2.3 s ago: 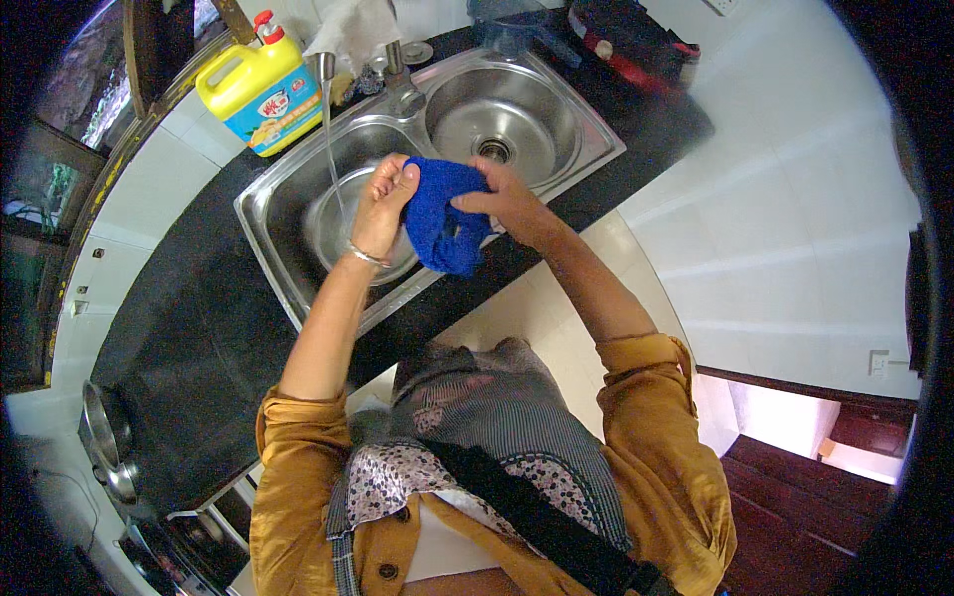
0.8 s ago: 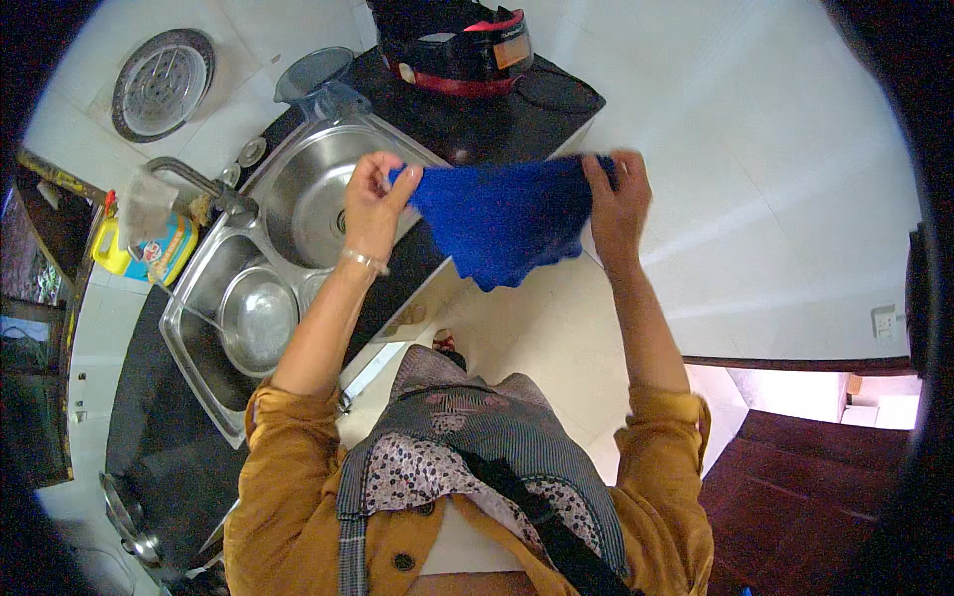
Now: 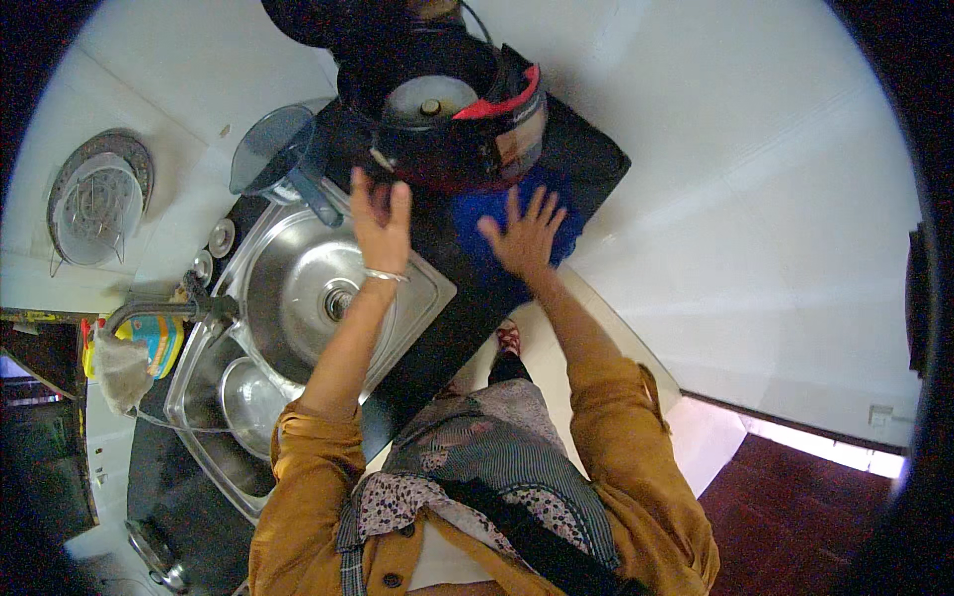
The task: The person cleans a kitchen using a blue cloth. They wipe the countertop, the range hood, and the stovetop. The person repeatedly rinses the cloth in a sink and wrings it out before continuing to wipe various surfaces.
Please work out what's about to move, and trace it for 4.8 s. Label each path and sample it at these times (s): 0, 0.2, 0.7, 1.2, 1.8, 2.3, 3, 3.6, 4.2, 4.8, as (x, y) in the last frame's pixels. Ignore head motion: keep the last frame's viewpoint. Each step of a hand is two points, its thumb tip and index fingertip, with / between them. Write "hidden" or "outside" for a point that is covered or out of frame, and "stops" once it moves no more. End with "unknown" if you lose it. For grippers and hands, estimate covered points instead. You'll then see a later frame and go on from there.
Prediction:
blue cloth: (511, 226) (507, 236) (512, 248) (472, 251) (471, 259) (455, 259) (405, 194) (426, 137) (389, 115) (410, 190)
black and red rice cooker: (443, 107) (443, 107) (443, 107) (435, 101) (451, 113) (506, 127) (494, 122) stops
translucent blue-gray plastic water ladle: (280, 155) (280, 155) (280, 155) (280, 155) (280, 155) (280, 155) (280, 155) (280, 155) (280, 155) (245, 197)
left hand: (406, 188)/(361, 172) (387, 129)/(339, 147) outside/(194, 1) outside/(253, 11) (285, 12)/(280, 20) outside (446, 200)/(433, 155) (381, 331)/(371, 304) (320, 228)/(327, 223) (301, 272)/(304, 264)
right hand: (487, 219)/(518, 187) (505, 220)/(514, 188) (489, 275)/(476, 243) (446, 261)/(430, 240) (450, 264)/(433, 245) (448, 252)/(429, 232) (409, 182)/(411, 154) (437, 99)/(461, 93) (354, 109)/(354, 95) (394, 212)/(392, 182)

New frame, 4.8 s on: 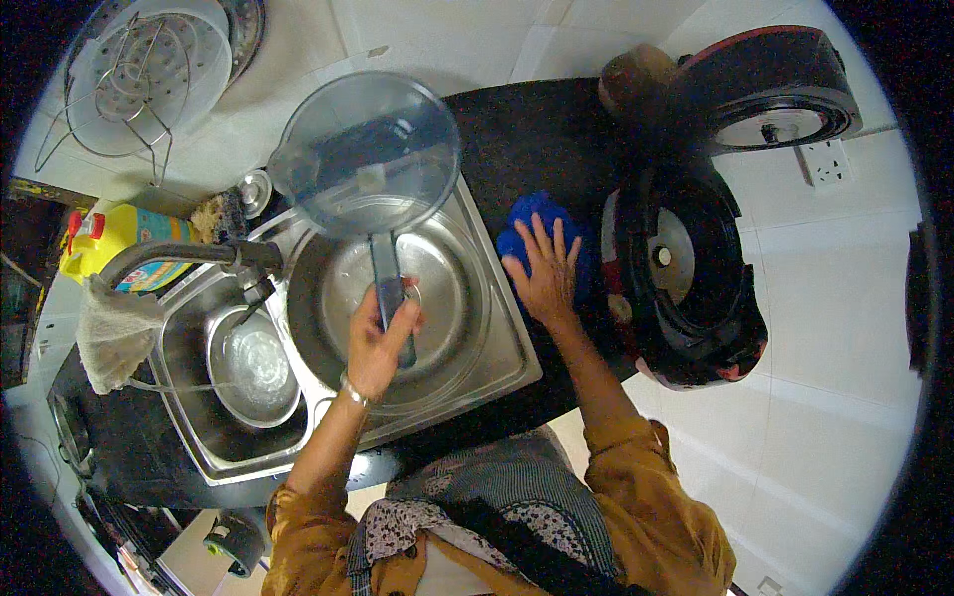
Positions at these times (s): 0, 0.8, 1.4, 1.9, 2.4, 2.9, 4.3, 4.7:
blue cloth: (543, 246) (369, 165) (393, 151) (573, 119) (502, 128) (555, 319) (562, 330) (568, 308)
translucent blue-gray plastic water ladle: (368, 156) (350, 310) (368, 305) (381, 301) (357, 271) (405, 150) (419, 136) (419, 136)
left hand: (416, 304)/(414, 286) (408, 443)/(399, 421) (417, 441)/(412, 418) (425, 438)/(419, 415) (398, 411)/(393, 388) (407, 261)/(418, 249) (414, 234)/(434, 232) (406, 266)/(404, 255)
right hand: (514, 257)/(526, 223) (325, 175)/(327, 159) (363, 166)/(358, 148) (569, 109)/(594, 110) (466, 127)/(478, 104) (536, 342)/(542, 313) (548, 349)/(545, 322) (567, 320)/(568, 289)

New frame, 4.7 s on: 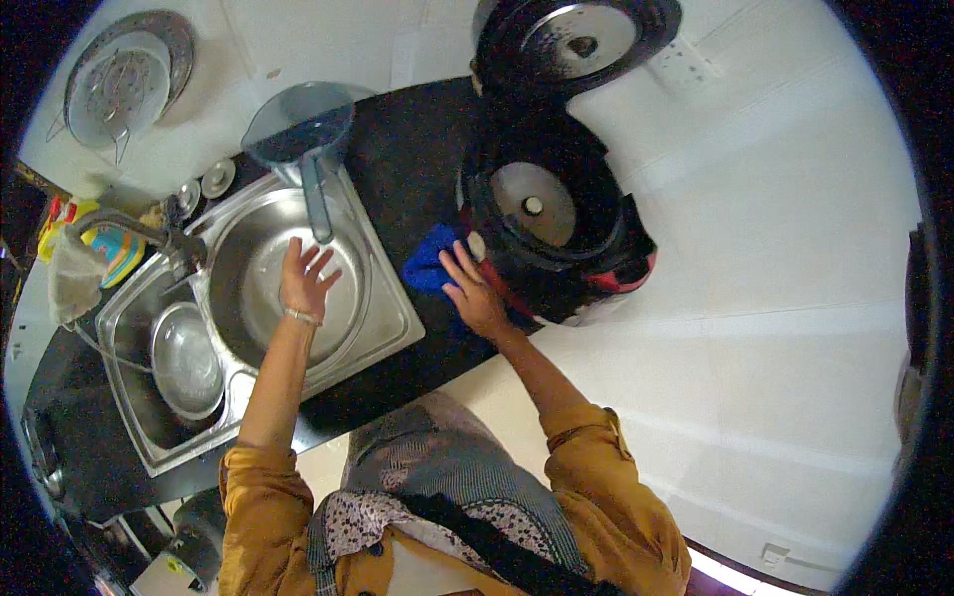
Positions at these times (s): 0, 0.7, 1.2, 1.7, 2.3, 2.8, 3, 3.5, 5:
blue cloth: (447, 271) (456, 324) (399, 349) (230, 456) (154, 474) (157, 396) (157, 396) (203, 379) (130, 424)
left hand: (292, 240)/(301, 240) (321, 389)/(311, 370) (323, 472)/(306, 456) (284, 519)/(270, 509) (252, 556)/(240, 550) (226, 528)/(214, 520) (202, 508)/(189, 499) (198, 481)/(186, 470) (173, 378)/(170, 366)
right hand: (451, 285)/(445, 253) (447, 347)/(427, 332) (407, 391)/(379, 385) (244, 477)/(219, 477) (140, 458)/(135, 455) (171, 293)/(154, 262) (173, 279)/(161, 249) (217, 357)/(215, 346) (160, 368)/(155, 363)

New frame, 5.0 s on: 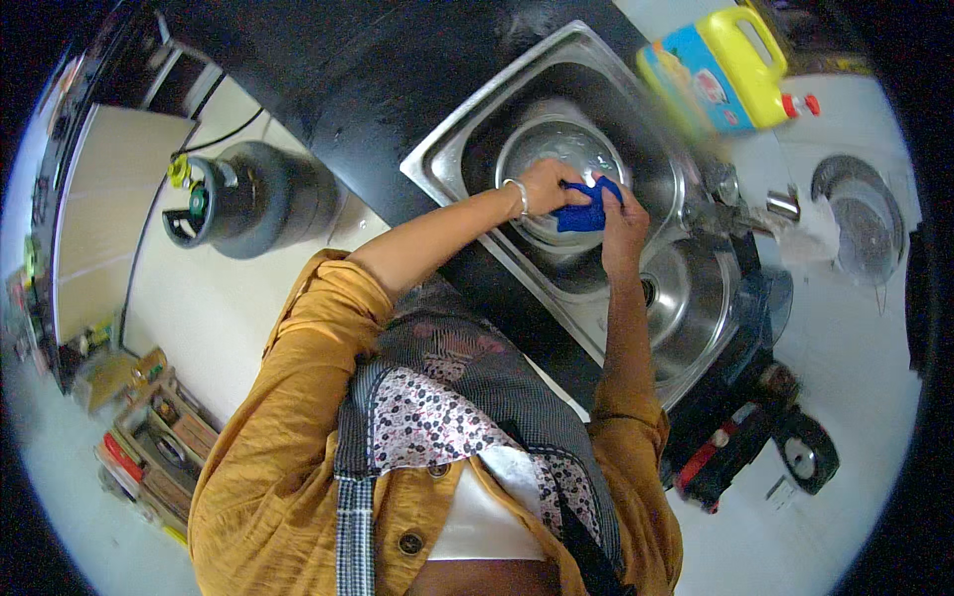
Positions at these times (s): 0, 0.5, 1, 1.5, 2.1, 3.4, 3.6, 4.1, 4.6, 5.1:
blue cloth: (586, 206) (621, 191) (568, 180) (563, 187) (555, 171) (584, 165) (564, 159) (573, 214) (607, 195) (602, 185)
left hand: (583, 204)/(584, 186) (571, 113)/(566, 114) (523, 160)/(528, 144) (535, 147)/(541, 167) (515, 138)/(502, 151) (514, 150)/(512, 163) (529, 154)/(527, 163) (568, 173)/(571, 186) (606, 153)/(606, 165) (583, 209)/(580, 179)
right hand: (602, 193)/(598, 177) (648, 197)/(651, 186) (570, 186)/(592, 169) (566, 181)/(556, 170) (549, 176)/(570, 164) (555, 157)/(564, 154) (560, 171)/(581, 155) (553, 208)/(557, 188) (641, 176)/(604, 147) (588, 152)/(593, 145)

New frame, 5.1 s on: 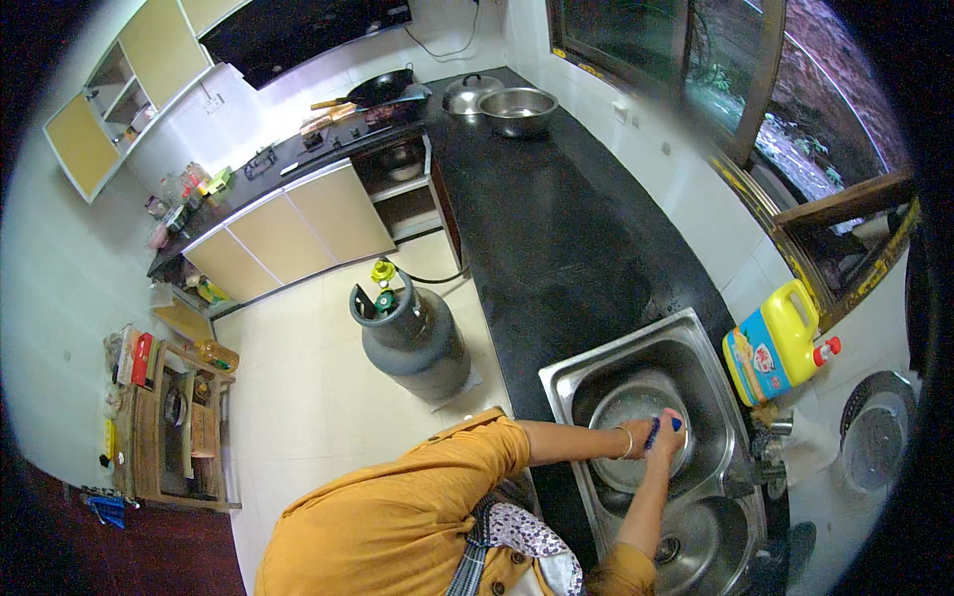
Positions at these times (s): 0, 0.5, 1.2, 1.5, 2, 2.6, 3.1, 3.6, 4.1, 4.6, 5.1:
blue cloth: (660, 429) (658, 445) (643, 430) (647, 435) (678, 444) (648, 432) (633, 448) (570, 360) (268, 331) (230, 284) (247, 223)
left hand: (643, 456)/(649, 433) (665, 430)/(670, 453) (640, 455)/(627, 447) (650, 441)/(640, 449) (679, 463)/(663, 463) (638, 472)/(625, 467) (628, 463)/(629, 450) (558, 378)/(561, 359) (253, 324)/(265, 323) (213, 276)/(222, 277) (246, 209)/(259, 213)
right hand: (663, 413)/(669, 409) (704, 436)/(691, 399) (651, 410)/(648, 405) (695, 428)/(670, 400) (711, 401)/(695, 392) (651, 419)/(646, 423) (635, 417)/(637, 423) (592, 338)/(590, 322) (268, 334)/(277, 315) (234, 273)/(236, 270) (247, 195)/(242, 193)

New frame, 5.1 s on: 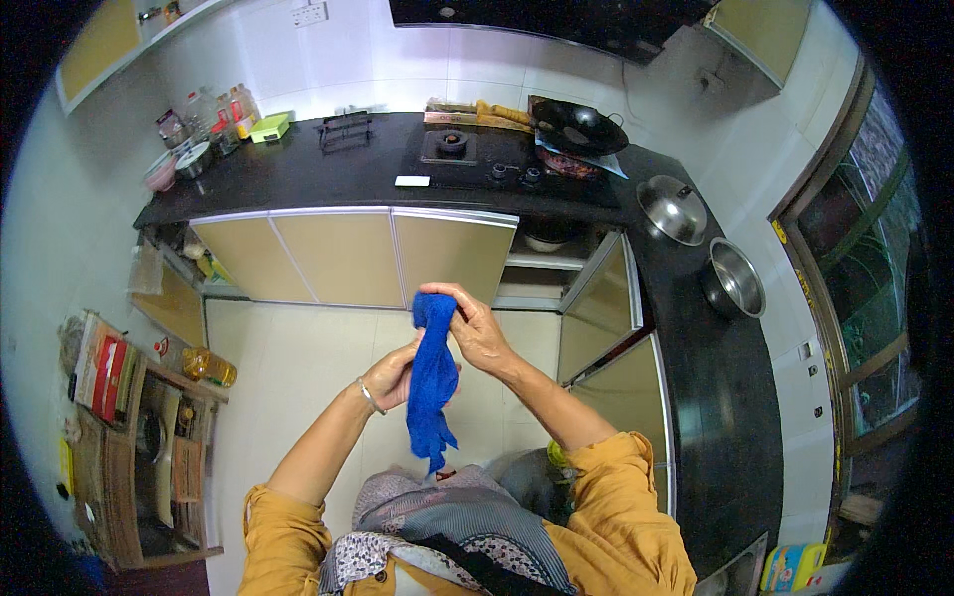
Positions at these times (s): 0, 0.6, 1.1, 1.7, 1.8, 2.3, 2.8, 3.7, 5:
blue cloth: (432, 375) (438, 231) (465, 184) (579, 209) (588, 215) (589, 120) (606, 82) (666, 43) outside
left hand: (428, 333)/(452, 347) (433, 211)/(424, 217) (495, 191)/(499, 166) (609, 225)/(613, 199) (614, 226)/(618, 200) (591, 130)/(601, 121) (598, 59)/(595, 50) outside (580, 79)/(584, 73)
right hand: (441, 308)/(425, 290) (463, 235)/(469, 223) (491, 145)/(475, 149) (624, 118)/(614, 117) (637, 116)/(630, 115) (607, 107)/(612, 100) (581, 76)/(567, 66) (679, 37)/(660, 32) outside

